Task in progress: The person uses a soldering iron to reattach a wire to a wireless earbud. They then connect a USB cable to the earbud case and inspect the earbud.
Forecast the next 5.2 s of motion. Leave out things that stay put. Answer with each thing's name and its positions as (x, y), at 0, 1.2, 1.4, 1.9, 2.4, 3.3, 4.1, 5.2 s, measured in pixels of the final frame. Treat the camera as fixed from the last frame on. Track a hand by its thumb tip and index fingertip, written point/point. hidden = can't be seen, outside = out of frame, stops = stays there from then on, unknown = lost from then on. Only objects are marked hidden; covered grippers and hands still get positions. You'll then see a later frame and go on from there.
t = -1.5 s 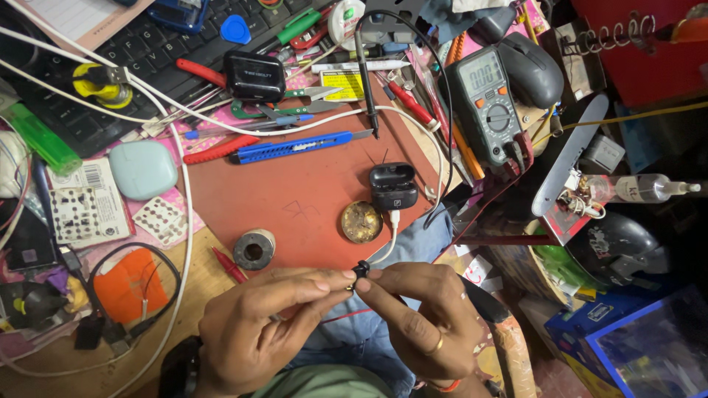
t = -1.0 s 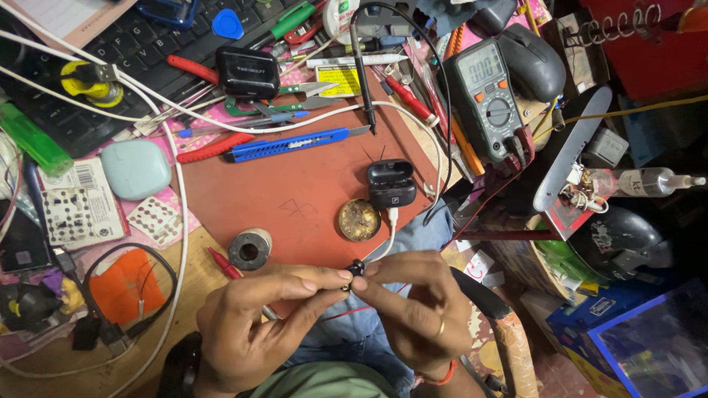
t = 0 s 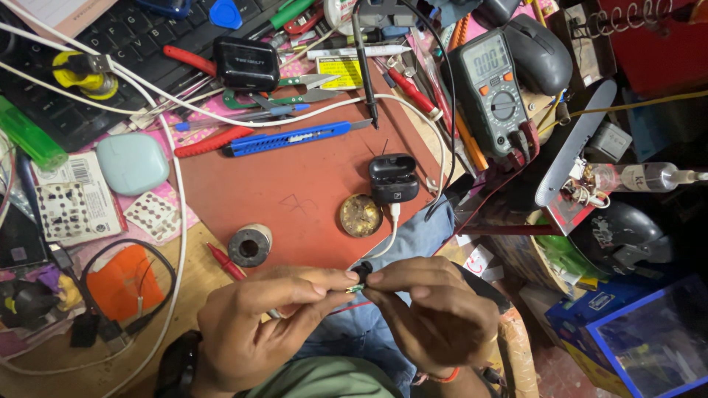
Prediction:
small black wireless earbud: (362, 275) (362, 271) (361, 269) (364, 272) (363, 271) (355, 271) (357, 268) (347, 264)
left hand: (345, 296)/(307, 278) (342, 291)/(307, 269) (340, 288)/(307, 267) (338, 290)/(310, 265) (339, 292)/(304, 249) (339, 290)/(295, 247) (331, 292)/(304, 251) (330, 293)/(300, 265)
right hand: (366, 290)/(427, 287) (368, 289)/(370, 278) (370, 289)/(370, 277) (366, 301)/(365, 283) (367, 285)/(370, 277) (357, 285)/(365, 280) (356, 293)/(362, 278) (353, 290)/(366, 273)

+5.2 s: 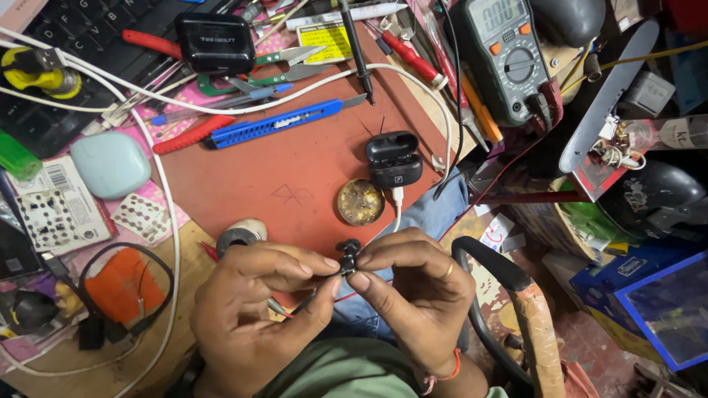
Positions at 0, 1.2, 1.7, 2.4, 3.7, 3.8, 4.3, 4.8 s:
small black wireless earbud: (348, 254) (350, 260) (364, 264) (366, 271) (367, 275) (366, 275) (371, 265) (366, 255)
left hand: (332, 286)/(296, 260) (333, 284)/(338, 264) (347, 295)/(345, 274) (344, 296)/(339, 274) (354, 301)/(353, 289) (354, 300)/(354, 285) (353, 291)/(347, 274) (348, 286)/(348, 266)
right hand: (357, 280)/(369, 262) (361, 275)/(379, 241) (369, 273)/(387, 245) (383, 278)/(386, 254) (380, 277)/(383, 257) (378, 276)/(383, 255) (379, 277)/(386, 243) (372, 265)/(378, 236)

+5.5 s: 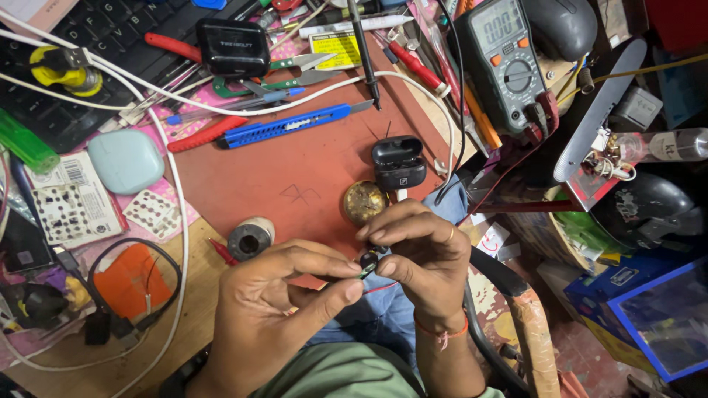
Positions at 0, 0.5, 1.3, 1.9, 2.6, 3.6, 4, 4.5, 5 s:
small black wireless earbud: (371, 259) (369, 262) (364, 274) (365, 266) (364, 267) (353, 273) (355, 268) (355, 264) (351, 259)
left hand: (349, 289)/(351, 267) (351, 292)/(350, 272) (354, 299)/(351, 274) (344, 281)/(349, 270) (353, 301)/(351, 268) (356, 294)/(336, 278) (346, 300)/(333, 280) (341, 299)/(326, 278) (342, 295)/(324, 271)
right hand: (380, 268)/(382, 240) (378, 269)/(383, 248) (373, 276)/(372, 264) (381, 273)/(377, 260) (378, 262)/(374, 256) (366, 270)/(373, 261) (365, 278)/(376, 268) (359, 281)/(376, 263) (354, 279)/(366, 261)

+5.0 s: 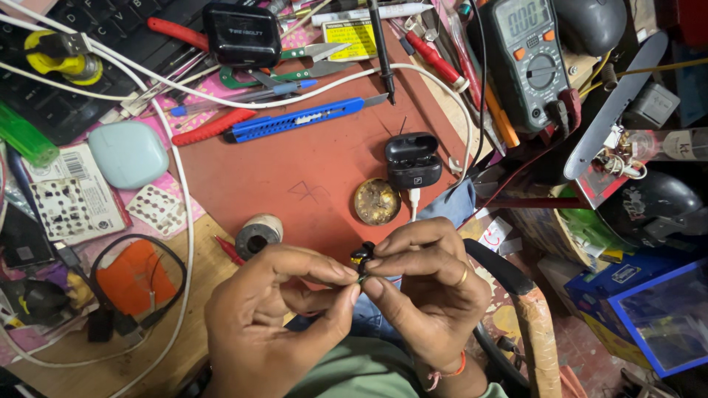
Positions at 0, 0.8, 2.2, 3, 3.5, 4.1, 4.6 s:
small black wireless earbud: (363, 260) (365, 264) (375, 275) (366, 269) (367, 272) stops
left hand: (353, 297)/(335, 273) (348, 294)/(336, 266) (348, 292)/(351, 274) (331, 279)/(345, 265) (335, 282)/(348, 266) (344, 287)/(352, 270) (348, 295)/(347, 281)
right hand: (365, 281)/(379, 263) (371, 282)/(388, 241) (374, 291)/(382, 258) (388, 269)/(385, 251) (375, 283)/(384, 257) (371, 279)/(395, 261) (372, 279)/(396, 268)

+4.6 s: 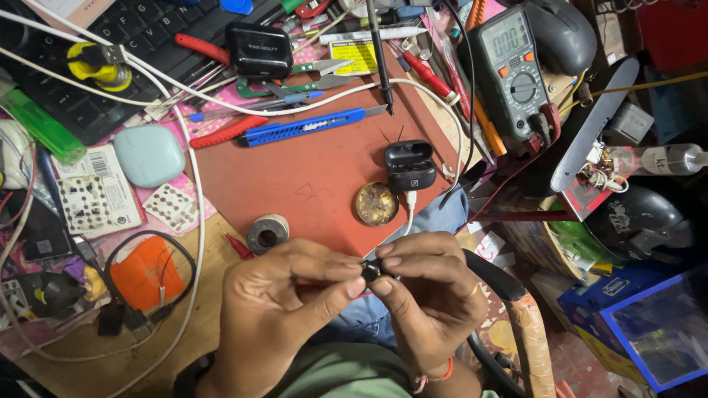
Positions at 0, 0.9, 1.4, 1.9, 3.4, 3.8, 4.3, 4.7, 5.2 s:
small black wireless earbud: (372, 270) (372, 272) (372, 270) (365, 270) (362, 266) (360, 264) (357, 260) (360, 257) (360, 264)
left hand: (350, 289)/(350, 275) (347, 291)/(350, 277) (353, 289)/(356, 276) (340, 288)/(340, 274) (336, 282)/(342, 267) (340, 280)/(344, 263) (339, 273)/(340, 255) (338, 279)/(334, 264) (340, 281)/(337, 268)
right hand: (373, 274)/(395, 263) (371, 284)/(407, 266) (373, 283)/(409, 270) (365, 288)/(386, 264) (371, 265)/(378, 248) (371, 261)/(377, 247) (369, 259)/(374, 241) (377, 275)/(405, 218) (374, 278)/(404, 230)

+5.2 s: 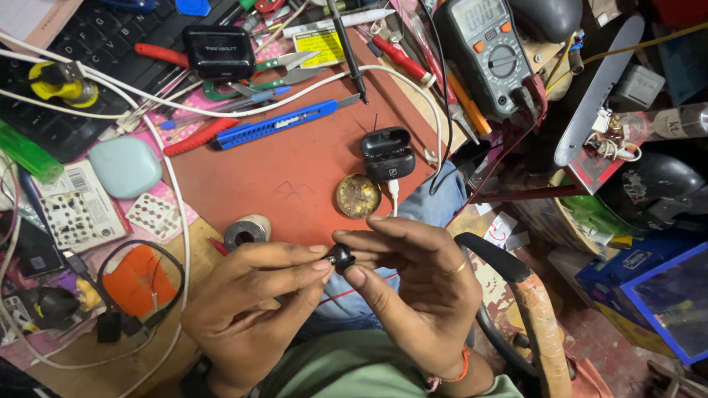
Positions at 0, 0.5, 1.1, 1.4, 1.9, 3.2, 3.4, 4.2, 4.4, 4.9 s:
small black wireless earbud: (340, 258) (345, 257) (343, 261) (344, 258) (346, 258) (345, 275) (346, 274) (351, 278) stops
left hand: (323, 275)/(316, 263) (330, 277)/(325, 265) (332, 279)/(324, 266) (329, 283)/(324, 266) (332, 275)/(325, 263) (335, 277)/(327, 260) (335, 275)/(329, 260) (336, 280)/(336, 262) (334, 281)/(337, 262) (327, 278)/(340, 257)
right hand: (355, 270)/(380, 219) (359, 271)/(385, 233) (359, 274)/(385, 248) (358, 270)/(384, 249) (357, 265)/(398, 249) (355, 283)/(390, 252) (355, 284)/(392, 252) (361, 286)/(393, 252) (361, 284)/(393, 251) (365, 278)/(391, 252)

